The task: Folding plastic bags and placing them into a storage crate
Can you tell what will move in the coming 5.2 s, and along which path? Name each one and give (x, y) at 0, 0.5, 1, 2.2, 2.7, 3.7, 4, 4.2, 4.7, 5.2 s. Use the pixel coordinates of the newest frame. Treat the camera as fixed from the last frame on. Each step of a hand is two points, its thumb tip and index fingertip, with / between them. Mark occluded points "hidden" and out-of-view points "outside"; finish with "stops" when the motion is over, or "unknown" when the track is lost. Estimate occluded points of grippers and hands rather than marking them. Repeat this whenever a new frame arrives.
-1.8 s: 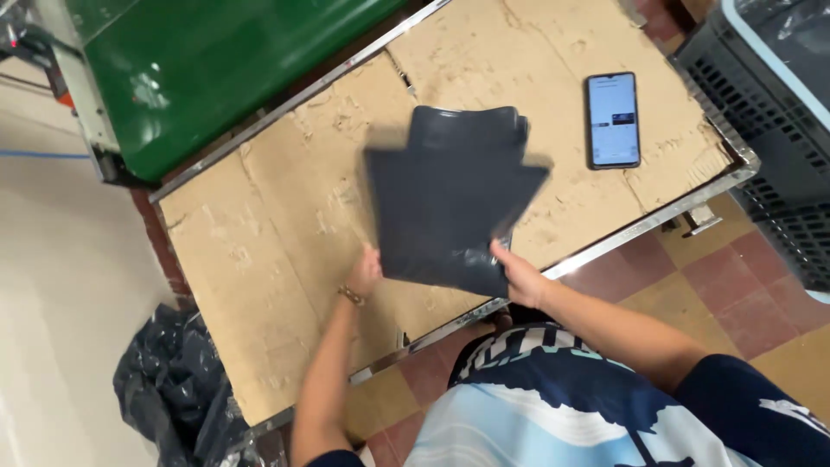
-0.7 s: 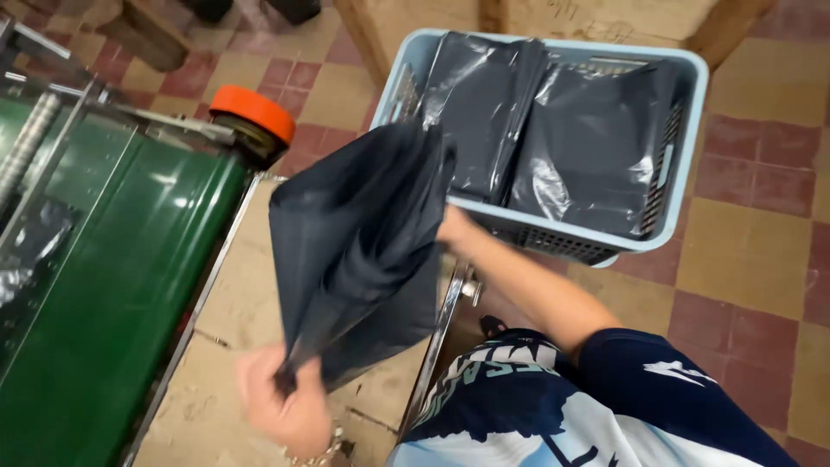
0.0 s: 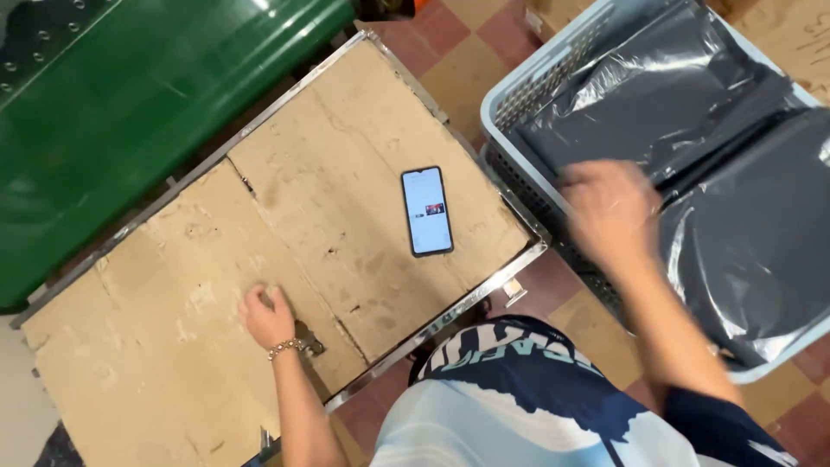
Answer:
black plastic bag: hidden hidden hidden hidden hidden (149, 196) (160, 225) (168, 257) (163, 283) (158, 269)
left hand: (276, 289)/(262, 289) (281, 304)/(264, 301) (281, 303)/(265, 302) (416, 275)/(381, 243) (430, 267)/(400, 230) (176, 260)/(197, 243) (195, 315)/(208, 307) (171, 379)/(180, 364) (242, 461)/(241, 441) (279, 326)/(268, 306)
right hand: (556, 193)/(555, 178) (449, 189)/(433, 175) (450, 187)/(435, 174) (447, 191)/(433, 176) (442, 189)/(425, 177) (445, 191)/(428, 178) (448, 180)/(437, 169) (395, 222)/(393, 221) (342, 282)/(354, 279) (396, 243)/(432, 200)

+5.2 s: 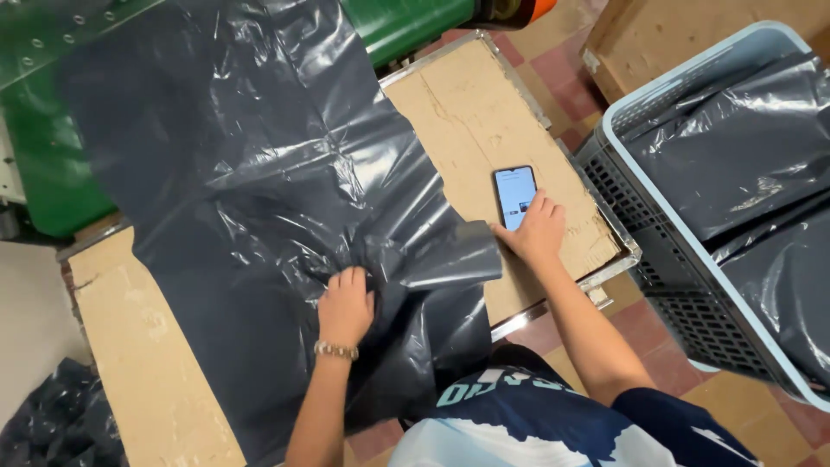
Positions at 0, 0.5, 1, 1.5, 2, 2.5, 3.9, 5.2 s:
black plastic bag: (279, 214) (233, 314) (233, 314) (233, 314) (233, 314) (233, 314) (286, 301) (287, 364)
smartphone with lit screen: (517, 202) (427, 221) (360, 310) (361, 332) (368, 336) (392, 324) (503, 232) (530, 194)
left hand: (371, 295)/(361, 274) (389, 252)/(403, 242) (336, 308)/(347, 300) (330, 339)/(335, 317) (336, 343)/(339, 319) (361, 329)/(365, 307) (387, 277)/(382, 261) outside
right hand: (496, 230)/(542, 193) (426, 273)/(463, 205) (361, 297)/(363, 262) (354, 289)/(346, 290) (358, 297)/(350, 299) (387, 288)/(382, 293) (545, 207)/(499, 222) (456, 241)/(457, 240)

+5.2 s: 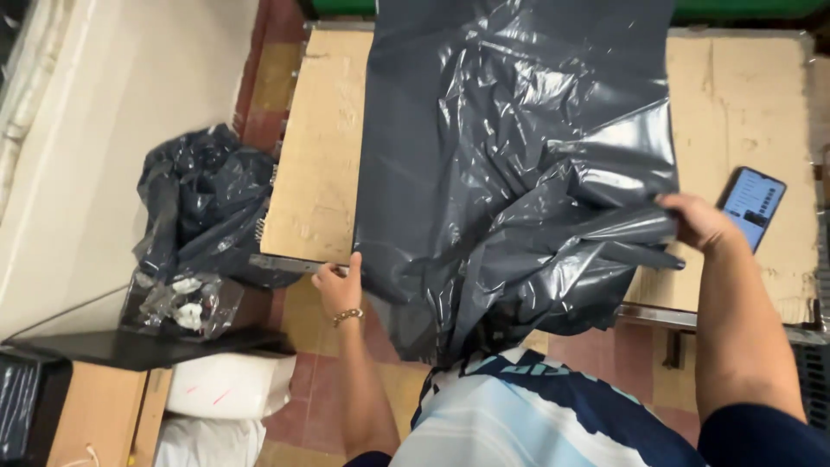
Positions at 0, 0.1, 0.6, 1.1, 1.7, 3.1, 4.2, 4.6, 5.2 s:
black plastic bag: (512, 169) (513, 170) (510, 184) (514, 197) (505, 119) (501, 140) (489, 182) (488, 144) (490, 177)
left hand: (361, 256)/(343, 271) (361, 253)/(342, 271) (352, 296)/(352, 304) (255, 130)/(295, 131) (334, 205)/(330, 209) (443, 50)/(455, 57) (415, 89)/(408, 65) (343, 56)/(344, 50) (450, 183)/(442, 162)
right hand: (658, 198)/(656, 200) (652, 213)/(647, 216) (685, 303)/(673, 288) (715, 157)/(712, 162) (674, 208)/(671, 223) outside (553, 86)/(562, 51) (653, 34)/(656, 36) (515, 183)/(520, 158)

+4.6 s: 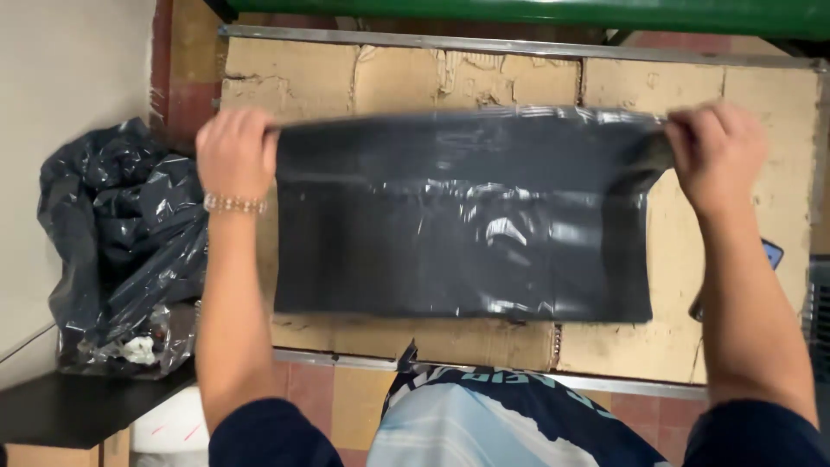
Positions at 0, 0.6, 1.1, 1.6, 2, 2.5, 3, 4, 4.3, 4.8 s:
black plastic bag: (463, 214) (466, 256) (468, 248) (470, 277) (542, 260) (540, 264) (760, 397) outside outside outside
left hand: (273, 136)/(273, 132) (421, 274)/(411, 254) (360, 260)/(324, 221) (407, 361)/(397, 348) (452, 237)/(452, 247) (495, 237)/(476, 217) (792, 439)/(803, 429) outside outside outside
right hand: (664, 121)/(668, 123) (499, 301)/(503, 260) (557, 239)/(593, 202) (416, 365)/(410, 323) (543, 317)/(509, 312) (564, 335)/(555, 331) (806, 349)/outside outside outside outside

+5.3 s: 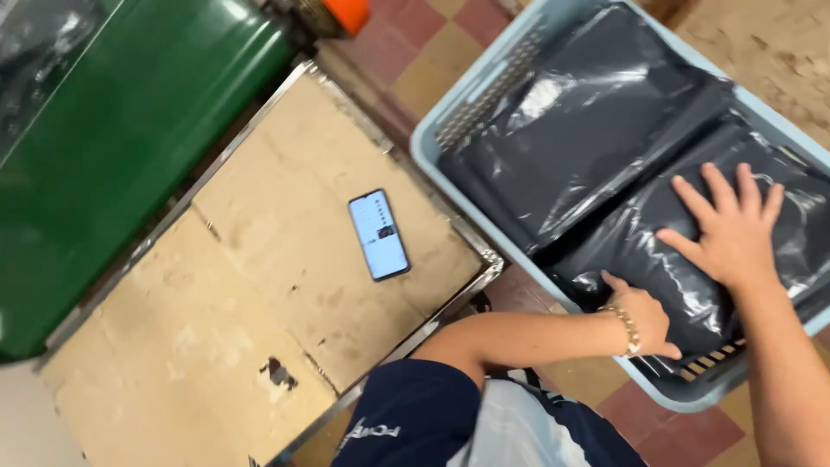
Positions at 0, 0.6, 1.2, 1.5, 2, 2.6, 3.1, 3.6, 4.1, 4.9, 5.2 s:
black plastic bag: (700, 253) (635, 290) stops
black plastic bag: hidden hidden hidden (73, 251) (84, 331) (104, 422) (154, 289) (170, 317) (185, 347) (174, 335) (174, 335)
left hand: (680, 351)/(636, 330) (265, 344)/(287, 344) (121, 315)/(159, 296) (97, 322)/(145, 292) (111, 410)/(131, 396) outside (102, 435)/(116, 436) outside (263, 436)/(228, 420) (242, 399)/(213, 392) (242, 398)/(215, 391)
right hand: (662, 234)/(677, 181) (392, 309)/(402, 270) (372, 305)/(388, 264) (362, 342)/(386, 302) (329, 349)/(325, 324) (296, 403)/(290, 407) (276, 255)/(301, 247) (321, 277)/(333, 275) (289, 430)/(264, 404) (350, 305)/(363, 276) (352, 307)/(369, 273)

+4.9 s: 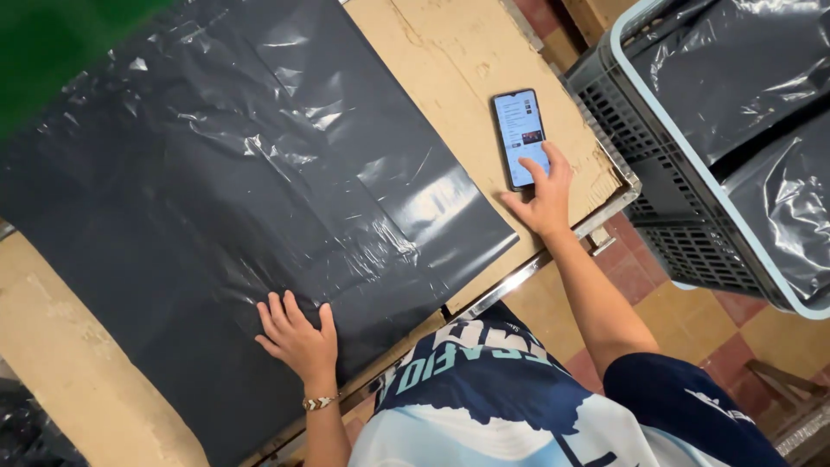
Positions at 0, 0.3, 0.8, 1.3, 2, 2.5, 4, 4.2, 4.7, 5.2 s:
black plastic bag: (246, 208) (246, 208) (244, 207) (224, 191) (276, 222) (312, 244) (302, 273) (308, 282) (296, 286) (307, 277)
left hand: (324, 305)/(287, 293) (326, 302)/(289, 293) (339, 265)/(303, 245) (333, 232)/(302, 204) (90, 223)/(175, 188) (78, 290)/(75, 283) (177, 440)/(185, 424) (218, 434)/(219, 420) (303, 354)/(269, 336) (298, 291)/(269, 270)
right hand: (502, 192)/(520, 160) (497, 197)/(519, 162) (417, 237)/(417, 201) (304, 77)/(323, 28) (330, 62)/(333, 59) (398, 94)/(382, 100) (437, 233)/(434, 229) (446, 254)/(443, 243) (520, 135)/(508, 112) (341, 234)/(325, 209)

